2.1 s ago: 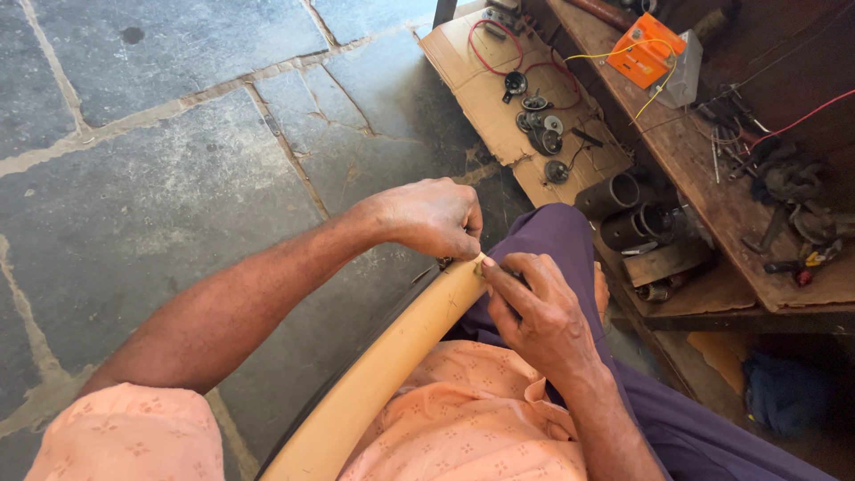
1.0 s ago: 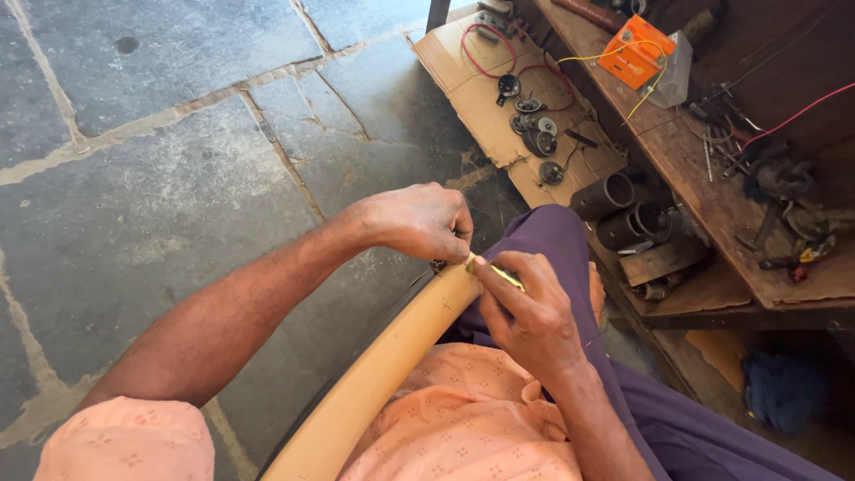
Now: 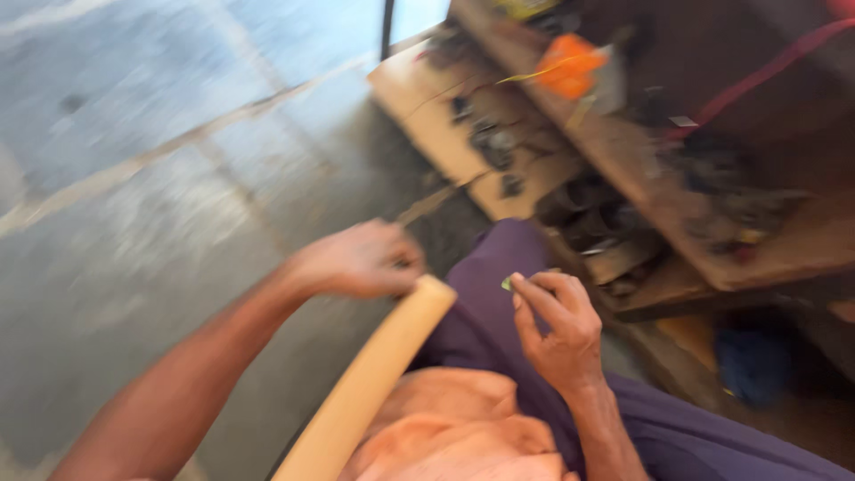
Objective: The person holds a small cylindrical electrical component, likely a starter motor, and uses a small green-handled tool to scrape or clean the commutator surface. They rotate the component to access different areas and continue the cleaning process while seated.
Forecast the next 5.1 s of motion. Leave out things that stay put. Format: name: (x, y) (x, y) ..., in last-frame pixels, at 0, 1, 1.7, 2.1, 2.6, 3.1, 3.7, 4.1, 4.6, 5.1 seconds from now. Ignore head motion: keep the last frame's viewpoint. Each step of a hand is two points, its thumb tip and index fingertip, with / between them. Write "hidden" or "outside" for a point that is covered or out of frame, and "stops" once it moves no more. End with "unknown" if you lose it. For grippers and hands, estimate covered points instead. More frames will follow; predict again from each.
small motor armature: (447, 278) (561, 278) (768, 271) (802, 280) (766, 266) (758, 280) (726, 260) (736, 255) (709, 254) (695, 249)
thin copper wire: hidden (624, 293) (683, 294) (778, 282) (808, 281) (835, 276) (800, 279) (783, 267) (748, 266) (740, 270)
left hand: (408, 285)/(406, 280) (596, 285)/(585, 279) (780, 317)/(771, 289) (770, 296)/(770, 278) (780, 337)/(737, 180) (794, 335)/(746, 207) (739, 310)/(739, 205) (748, 298)/(762, 202) (721, 282)/(738, 213) (698, 276)/(726, 209)
right hand: (519, 295)/(515, 277) outside (703, 315)/(697, 301) (791, 288)/(803, 277) (807, 281)/(834, 265) (840, 279)/outside (792, 274)/(832, 255) (786, 273)/(828, 262) (756, 275)/(786, 255) (753, 278)/(779, 260)

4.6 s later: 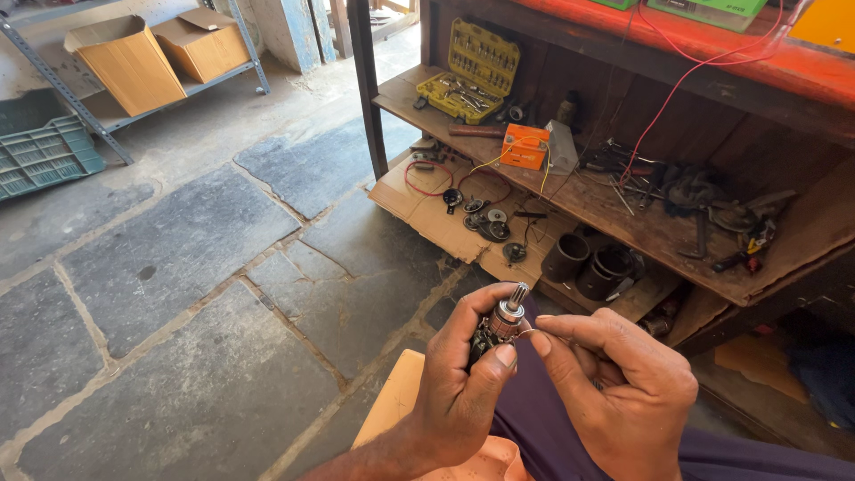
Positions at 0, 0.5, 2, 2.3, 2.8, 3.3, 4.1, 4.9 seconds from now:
small motor armature: (500, 329) (498, 326) (492, 325) (497, 320) (497, 322) (485, 322) (480, 326) (493, 324)
left hand: (507, 348)/(516, 293) (499, 347)/(516, 291) (486, 338)/(503, 288) (491, 343)/(511, 292) (497, 340)/(503, 284) (475, 335)/(497, 281) (468, 314)/(506, 286) (474, 311)/(519, 298)
right hand: (539, 335)/(548, 316) (541, 337)/(548, 320) (524, 351)/(521, 330) (529, 337)/(532, 321) (526, 334)/(527, 320) (506, 352)/(502, 328) (510, 355)/(500, 330) (525, 334)/(528, 325)

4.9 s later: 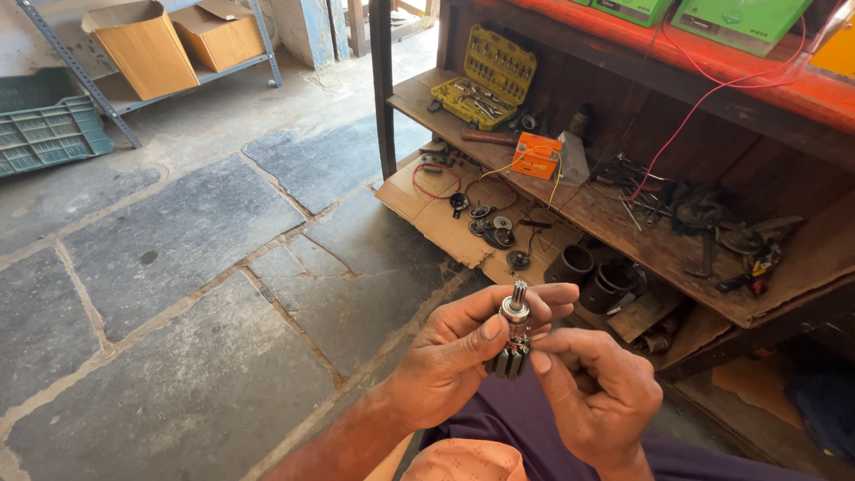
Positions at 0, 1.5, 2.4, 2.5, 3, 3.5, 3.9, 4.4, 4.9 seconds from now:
small motor armature: (513, 333) (479, 305) (489, 311) (486, 306) (481, 319) (479, 312) (477, 304) (475, 303) (470, 301)
thin copper wire: hidden hidden (526, 315) (524, 317) (513, 328) (508, 335) (495, 327) hidden hidden
left hand: (495, 318)/(540, 308) (458, 285)/(491, 268) (467, 289)/(502, 270) (464, 287)/(501, 268) (451, 293)/(503, 277) (454, 294)/(494, 269) (460, 291)/(487, 263) (464, 288)/(476, 260) (448, 282)/(477, 257)
right hand: (541, 345)/(544, 336) (514, 345)/(511, 335) (547, 322)/(541, 309) (551, 328)/(534, 299) (559, 352)/(552, 319) (552, 379)/(549, 343) (536, 379)/(513, 344) (520, 373)/(506, 351) (517, 367)/(504, 345)

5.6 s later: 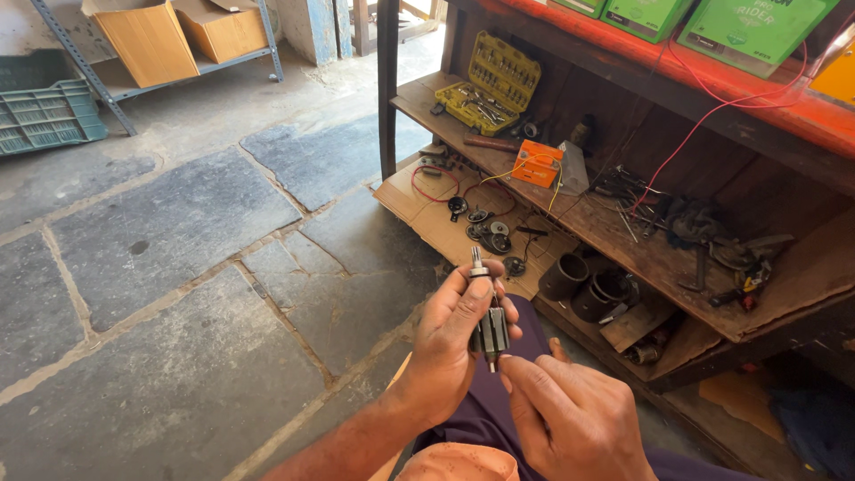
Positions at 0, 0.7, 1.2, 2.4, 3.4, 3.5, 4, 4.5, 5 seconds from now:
small motor armature: (488, 314) (514, 344) (528, 352) (538, 335) (530, 355) (534, 355) (524, 351) (476, 297) (490, 330)
left hand: (479, 283)/(501, 270) (514, 309)/(536, 305) (524, 312)/(558, 316) (549, 359)/(564, 305) (521, 390)/(552, 331) (518, 388)/(551, 327) (508, 379)/(532, 323) (462, 324)/(484, 268) (463, 350)/(508, 302)
right hand: (511, 385)/(508, 360) (535, 357)/(544, 343) (543, 349)/(547, 340) (557, 352)/(563, 340) (560, 361)/(566, 345) (562, 360)/(568, 344) (529, 415)/(530, 405) (470, 433)/(459, 437) (470, 395)/(462, 400)

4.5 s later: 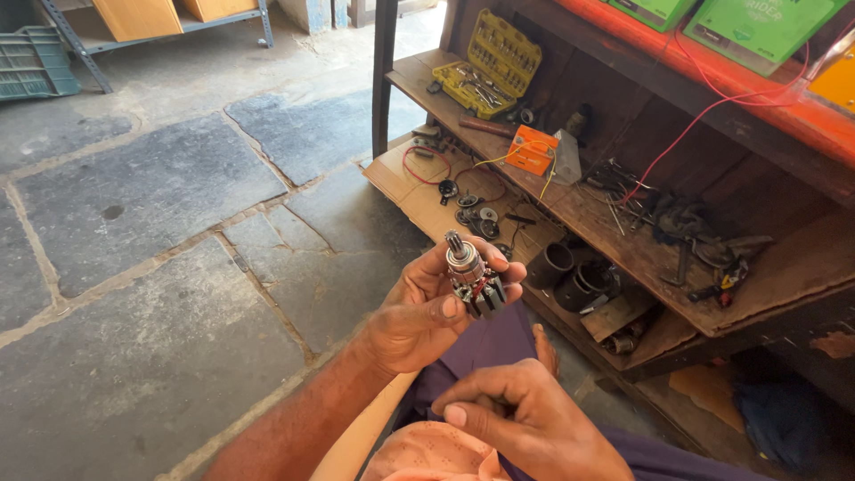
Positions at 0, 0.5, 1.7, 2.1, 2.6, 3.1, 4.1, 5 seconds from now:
small motor armature: (473, 278) (485, 312) (493, 312) (488, 315) (489, 315) (493, 287) (532, 304) (522, 289)
left hand: (458, 304)/(482, 249) (458, 331)/(505, 284) (464, 327)/(511, 284) (460, 326)/(508, 284) (461, 326)/(508, 290) (467, 301)/(508, 253) (513, 333)/(539, 280) (511, 315)/(528, 265)
right hand: (456, 414)/(444, 417) (457, 376)/(448, 381) (494, 344)/(470, 344) (515, 341)/(476, 348) (534, 331)/(488, 366) (505, 334)/(507, 335) (557, 322)/(556, 322) (555, 315)/(552, 323)

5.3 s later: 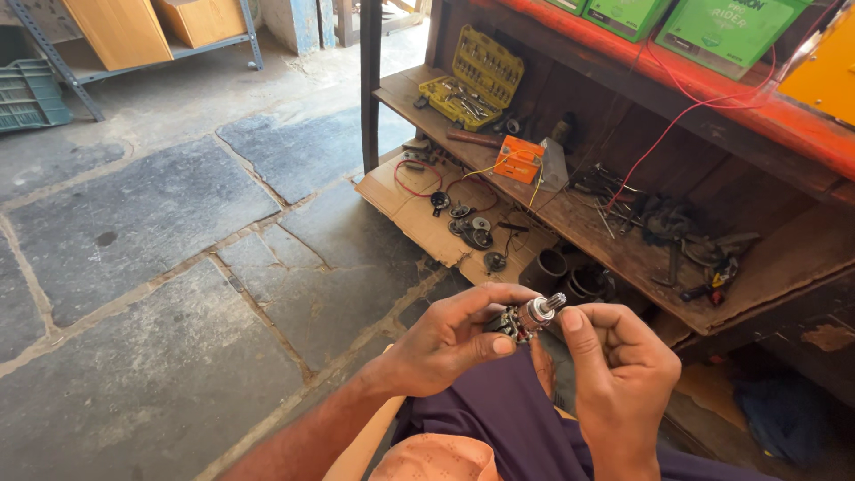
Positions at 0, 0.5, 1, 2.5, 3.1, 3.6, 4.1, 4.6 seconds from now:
small motor armature: (526, 318) (464, 259) (452, 254) (491, 306) (485, 280) (506, 316) (451, 253) (489, 291)
thin copper wire: (521, 323) (502, 332) (488, 337) (522, 335) (519, 364) (606, 322) (579, 315) (512, 333)
left hand: (512, 346)/(534, 296) (455, 275)/(463, 233) (435, 261)/(446, 224) (473, 312)/(507, 264) (479, 294)/(486, 246) (494, 325)/(513, 288) (449, 259)/(446, 232) (485, 313)/(479, 254)
right hand: (571, 312)/(566, 314) (527, 349)/(529, 356) (508, 378)/(519, 393) (519, 359)/(523, 353) (549, 382)/(549, 368) (707, 318)/(695, 318) (641, 341)/(642, 341) (517, 341)/(521, 340)

